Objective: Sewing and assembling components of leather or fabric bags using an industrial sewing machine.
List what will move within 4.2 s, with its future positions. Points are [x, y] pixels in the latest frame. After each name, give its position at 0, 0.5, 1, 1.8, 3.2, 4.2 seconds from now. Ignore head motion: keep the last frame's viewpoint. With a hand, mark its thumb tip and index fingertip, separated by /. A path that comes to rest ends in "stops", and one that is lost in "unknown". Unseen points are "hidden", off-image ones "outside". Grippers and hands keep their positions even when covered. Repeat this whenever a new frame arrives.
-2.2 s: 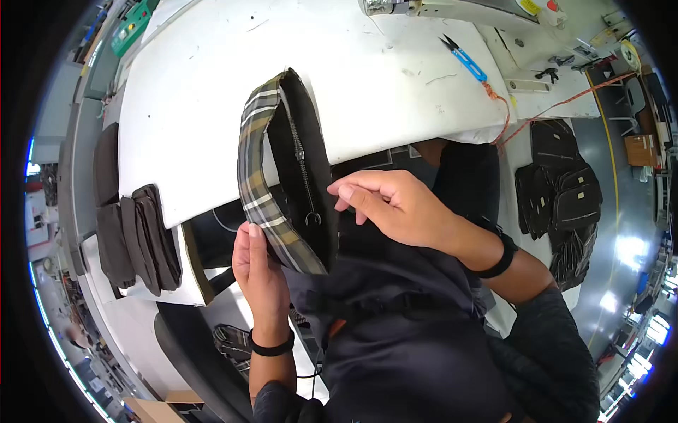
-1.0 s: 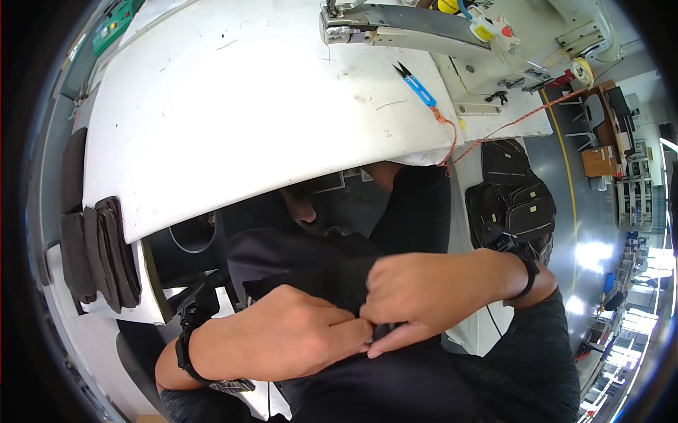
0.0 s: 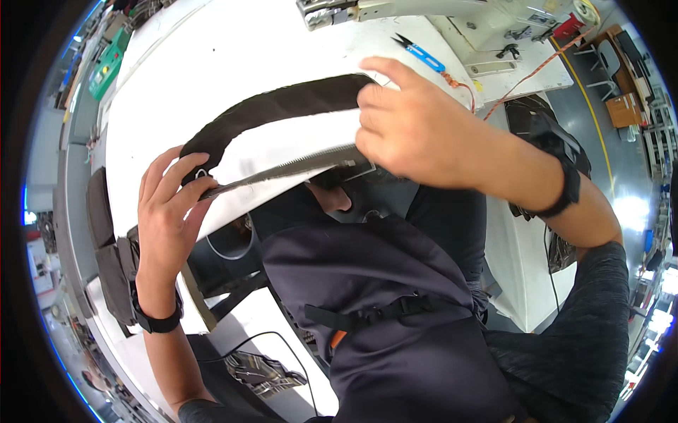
plaid and black zippered fabric loop: [286, 132] [283, 114] [279, 125] stops
rounded plaid and black bag panel: [567, 169] [567, 169] [567, 169] [567, 169] [563, 162] [413, 298]
left hand: [203, 199]/[205, 183] [222, 189]/[223, 178] [226, 205]/[226, 183] [274, 284]/[259, 300] [299, 297]/[294, 294] [403, 311]/[407, 275]
right hand: [384, 144]/[382, 136] [317, 166]/[308, 155] [336, 175]/[303, 154] [524, 183]/[529, 163] [548, 158]/[569, 162] [440, 282]/[423, 275]

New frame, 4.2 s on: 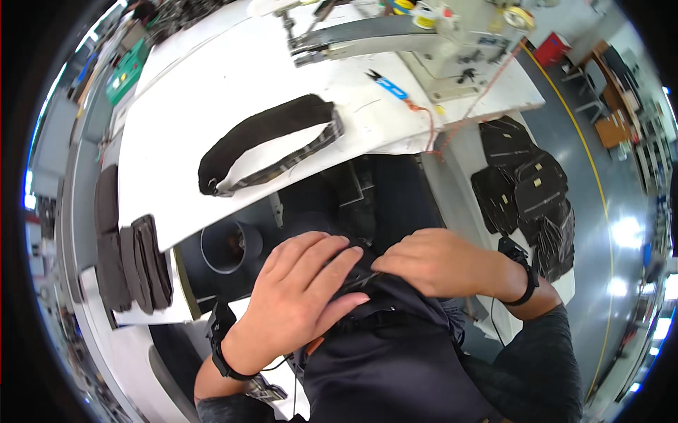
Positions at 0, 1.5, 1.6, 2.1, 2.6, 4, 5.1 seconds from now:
plaid and black zippered fabric loop: [270, 143] [265, 124] [264, 123] [267, 120] [272, 124] [288, 135] [291, 137]
rounded plaid and black bag panel: [358, 270] [270, 152] [269, 151] [271, 148] [276, 148] [289, 148] [292, 156]
left hand: [358, 293]/[356, 254] [251, 141]/[245, 140] [254, 140]/[245, 140] [255, 135]/[243, 137] [255, 138]/[258, 132] [242, 161]/[250, 142] [242, 163]/[251, 144]
right hand: [398, 276]/[381, 268] [282, 130]/[287, 122] [279, 128]/[285, 121] [284, 126]/[289, 119] [286, 131]/[292, 120] [315, 142]/[320, 128] [324, 138]/[323, 131]

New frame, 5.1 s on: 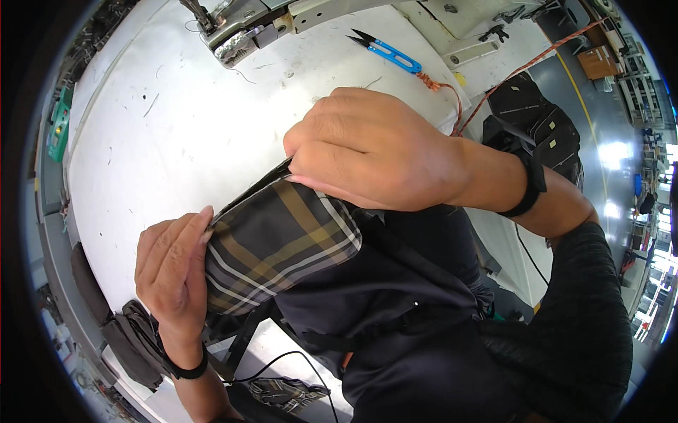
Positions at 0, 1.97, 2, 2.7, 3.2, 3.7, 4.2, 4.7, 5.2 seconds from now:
plaid and black zippered fabric loop: [260, 182] [301, 164] [306, 164] [355, 189] [336, 173] [301, 169] [278, 155] [245, 113] [278, 163]
rounded plaid and black bag panel: [278, 241] [274, 240] [275, 239] [254, 219] [220, 136] [209, 126] [209, 71] [221, 62] [209, 81]
left hand: [203, 234]/[203, 210] [215, 226]/[212, 205] [216, 226]/[213, 205] [210, 170]/[209, 162] [180, 38]/[175, 38] [172, 29]/[171, 17] [241, 169]/[259, 93] [221, 116]/[228, 79] [246, 142]/[248, 111]
right hand: [313, 173]/[311, 164] [297, 180]/[298, 158] [293, 182]/[293, 157] [246, 167]/[271, 166] [244, 55]/[289, 97] [226, 61]/[234, 90] [256, 27]/[247, 84] [253, 110]/[223, 87] [298, 169]/[261, 114]

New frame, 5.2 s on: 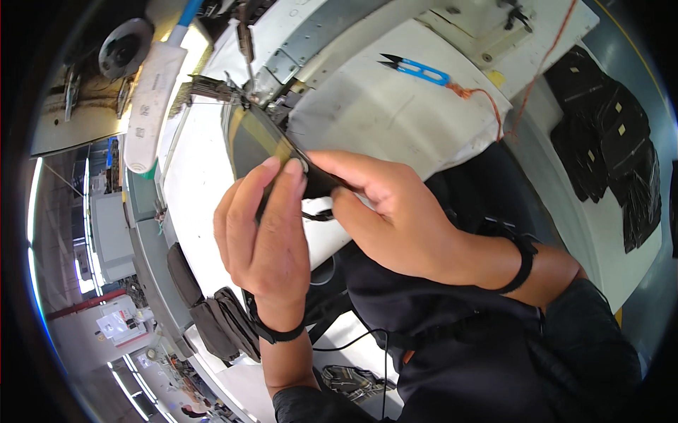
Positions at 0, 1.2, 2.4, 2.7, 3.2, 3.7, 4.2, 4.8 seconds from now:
plaid and black zippered fabric loop: [321, 190] [295, 159] [289, 189] [304, 184] [317, 187] [305, 209] [303, 205] [326, 203]
rounded plaid and black bag panel: [260, 143] [235, 112] [234, 112] [235, 118] [237, 127] [248, 138] [246, 136] [248, 144]
left hand: [297, 177]/[288, 161] [216, 126]/[210, 119] [248, 134]/[246, 116] [257, 132]/[252, 120] [281, 155]/[273, 131] [265, 169]/[259, 151] [244, 170]/[250, 147] [297, 173]/[286, 154]
right hand: [337, 194]/[304, 156] [333, 170]/[307, 141] [272, 137]/[272, 131] [284, 135]/[279, 131] [297, 143]/[282, 126] [315, 175]/[296, 152] [306, 176]/[292, 155] [321, 170]/[297, 163]

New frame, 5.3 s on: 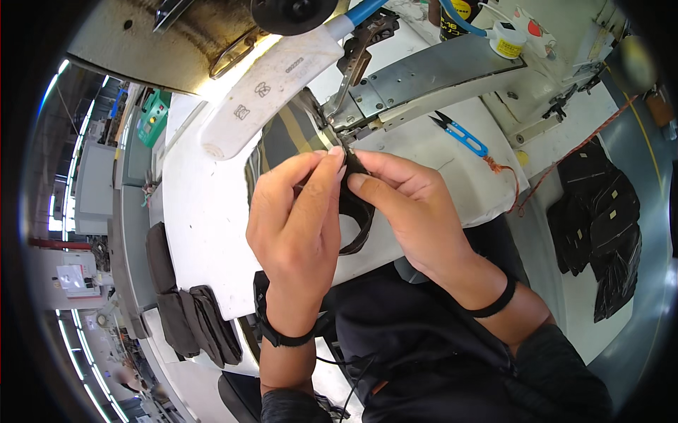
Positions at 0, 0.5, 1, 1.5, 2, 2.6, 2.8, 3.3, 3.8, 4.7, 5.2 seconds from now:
plaid and black zippered fabric loop: [356, 211] [344, 205] [326, 225] [326, 218] [339, 232] [364, 239] [377, 259] [378, 230] [380, 268] [342, 201] [330, 200]
rounded plaid and black bag panel: [288, 143] [305, 136] [301, 126] [289, 113] [290, 119] [286, 141] [281, 153] [303, 190] [307, 194] [296, 138] [299, 129]
left hand: [337, 173]/[334, 154] [322, 170]/[321, 151] [305, 157]/[309, 138] [299, 153]/[316, 134] [312, 151]/[314, 133] [330, 165]/[329, 138] [335, 170]/[330, 151] [356, 254]/[361, 218] [360, 260]/[368, 231] [323, 179]/[334, 151] [319, 160]/[324, 143]
right hand: [352, 181]/[332, 155] [351, 177]/[337, 148] [331, 193]/[334, 173] [341, 168]/[336, 153] [335, 164]/[330, 159] [344, 171]/[345, 176] [338, 169]/[325, 163] [388, 232]/[372, 206] [383, 240]/[363, 218] [345, 175]/[334, 159] [341, 169]/[337, 153]

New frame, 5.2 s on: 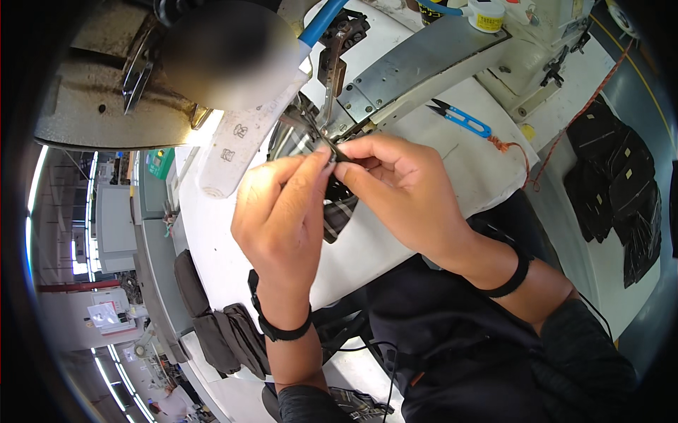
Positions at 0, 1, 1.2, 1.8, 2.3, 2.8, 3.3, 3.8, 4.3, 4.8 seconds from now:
plaid and black zippered fabric loop: [339, 206] [321, 205] [319, 204] [327, 212] [337, 180] [326, 210] [346, 217] [344, 179] [356, 203] [328, 189]
left hand: [322, 169]/[322, 153] [293, 176]/[310, 152] [294, 171]/[314, 148] [302, 168]/[308, 155] [317, 170]/[311, 156] [293, 165]/[284, 144] [318, 178]/[318, 157] [330, 187]/[333, 161] [339, 193]/[342, 174] [312, 164]/[317, 148]
right hand: [344, 174]/[338, 159] [333, 185]/[330, 164] [335, 173]/[334, 162] [336, 177]/[330, 165] [348, 187]/[332, 180] [336, 189]/[345, 192] [344, 185]/[338, 195] [347, 183]/[331, 163] [354, 193]/[342, 175] [336, 156]/[337, 160]

